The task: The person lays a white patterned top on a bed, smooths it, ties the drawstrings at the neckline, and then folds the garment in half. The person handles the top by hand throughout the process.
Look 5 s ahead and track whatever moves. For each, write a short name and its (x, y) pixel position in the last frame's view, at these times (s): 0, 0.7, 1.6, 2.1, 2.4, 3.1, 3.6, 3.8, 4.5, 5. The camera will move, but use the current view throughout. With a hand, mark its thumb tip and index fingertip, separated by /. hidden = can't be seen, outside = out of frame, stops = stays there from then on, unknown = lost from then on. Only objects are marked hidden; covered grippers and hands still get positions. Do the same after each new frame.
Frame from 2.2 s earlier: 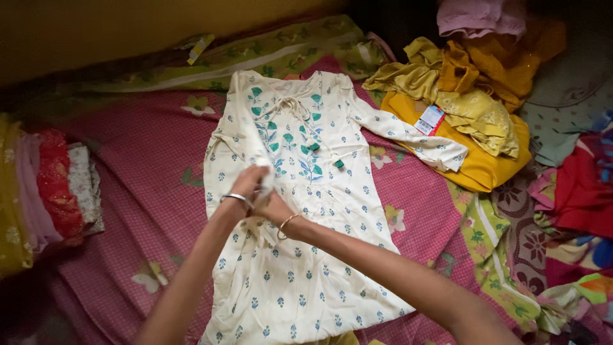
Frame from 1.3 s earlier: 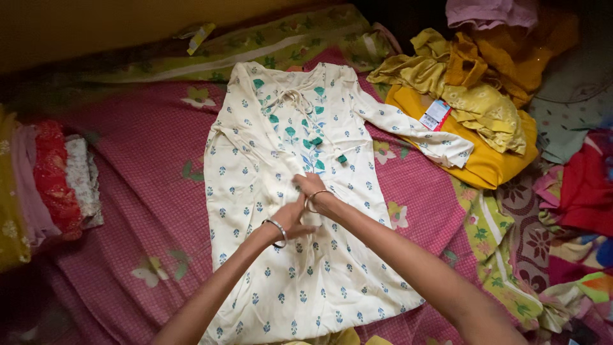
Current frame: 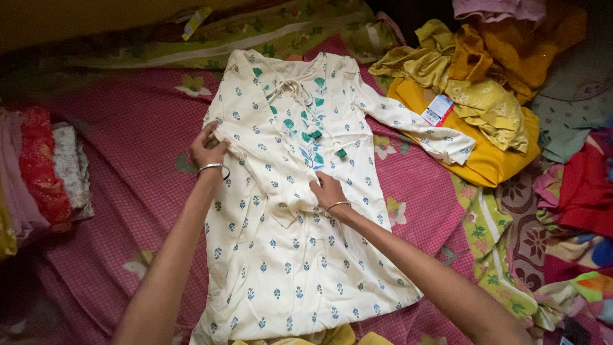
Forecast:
left hand: (231, 141)/(219, 122) (230, 137)/(224, 114) (298, 217)/(300, 211) (292, 230)/(294, 223) (295, 231)/(296, 226) (259, 163)/(234, 122) (257, 163)/(229, 123) (245, 156)/(228, 125) (239, 150)/(239, 137) (243, 162)/(228, 127)
right hand: (312, 182)/(316, 181) (336, 173)/(334, 153) (334, 174)/(337, 161) (344, 192)/(349, 185) (346, 204)/(354, 197) (345, 202)/(350, 194) (347, 204)/(349, 195) (347, 204)/(349, 195) (348, 204)/(350, 195) (270, 172)/(261, 163)

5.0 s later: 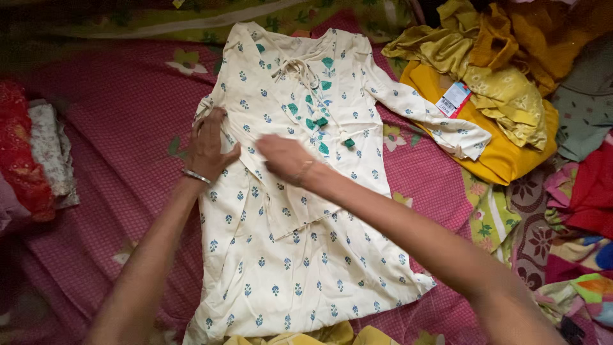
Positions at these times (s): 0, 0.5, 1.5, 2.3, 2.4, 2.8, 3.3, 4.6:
left hand: (239, 147)/(222, 109) (245, 167)/(220, 102) (260, 132)/(222, 103) (257, 134)/(220, 102) (255, 137)/(220, 103) stops
right hand: (269, 160)/(259, 149) (257, 188)/(245, 158) (263, 173)/(260, 153) (288, 156)/(293, 121) (289, 157)/(294, 122) (263, 159)/(264, 119) (253, 109)/(250, 73) (232, 105)/(248, 63)

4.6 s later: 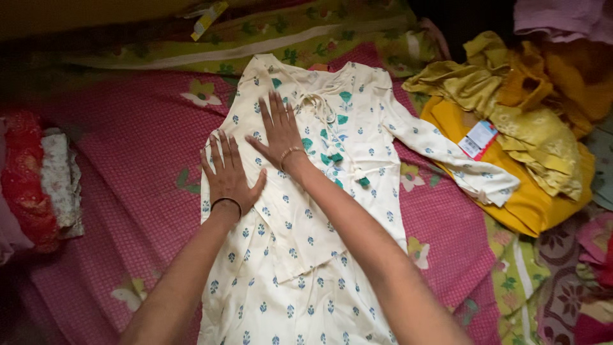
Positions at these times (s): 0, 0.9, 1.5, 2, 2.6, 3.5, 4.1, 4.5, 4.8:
right hand: (246, 137)/(264, 97) (237, 175)/(243, 131) (246, 125)/(257, 87) (284, 189)/(285, 155) (283, 181)/(282, 156) (255, 125)/(262, 92) (306, 202)/(304, 170) (307, 204)/(305, 173) (315, 199)/(321, 174)

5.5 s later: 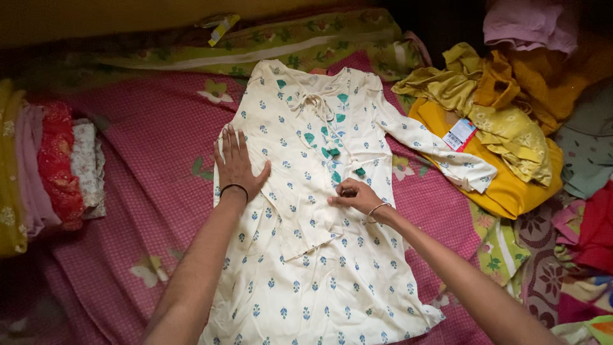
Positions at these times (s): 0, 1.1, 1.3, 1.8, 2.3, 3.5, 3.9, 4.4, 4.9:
right hand: (331, 201)/(341, 198) (333, 188)/(337, 197) (315, 190)/(332, 174) (337, 198)/(341, 181) (354, 189)/(354, 177) (291, 215)/(282, 182) (328, 214)/(324, 183) (294, 189)/(289, 160) (309, 212)/(303, 181)

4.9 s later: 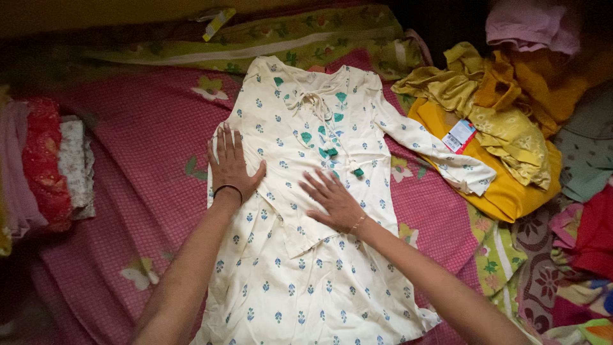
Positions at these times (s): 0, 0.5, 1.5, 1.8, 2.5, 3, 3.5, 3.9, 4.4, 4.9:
left hand: (264, 163)/(234, 130) (264, 162)/(234, 129) (292, 194)/(295, 183) (314, 247)/(325, 226) (322, 212)/(313, 210) (315, 140)/(316, 147) (303, 149)/(301, 146) (304, 151)/(297, 146) (331, 178)/(333, 158) (338, 152)/(342, 164)
right hand: (306, 213)/(301, 182) (296, 187)/(293, 174) (347, 202)/(354, 186) (352, 207)/(359, 200) (343, 175)/(351, 173) (328, 145)/(333, 143) (336, 154)/(343, 153) (313, 172)/(323, 169) (420, 143)/(434, 126) (351, 165)/(365, 149)

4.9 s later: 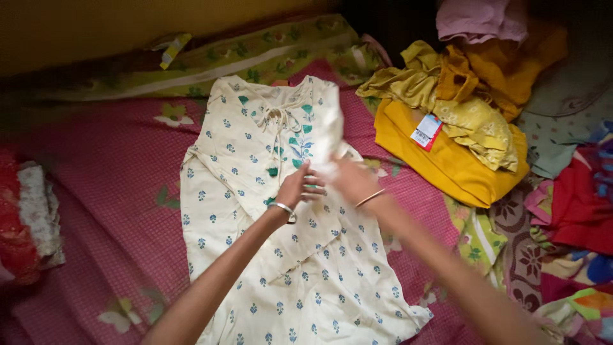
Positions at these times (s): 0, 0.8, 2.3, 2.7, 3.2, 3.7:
white top with blue floral print: (284, 213) (285, 217) (281, 214) (278, 210) (274, 206) (274, 207)
left hand: (308, 165)/(315, 176) (277, 195)/(275, 191) (290, 121)/(278, 109) (310, 82)/(299, 74) (319, 112)/(311, 93) (321, 93)/(316, 82)
right hand: (322, 176)/(335, 158) (318, 186)/(317, 188) (347, 151)/(351, 154) (359, 158)/(359, 161) (365, 147)/(360, 158) (364, 145)/(363, 154)

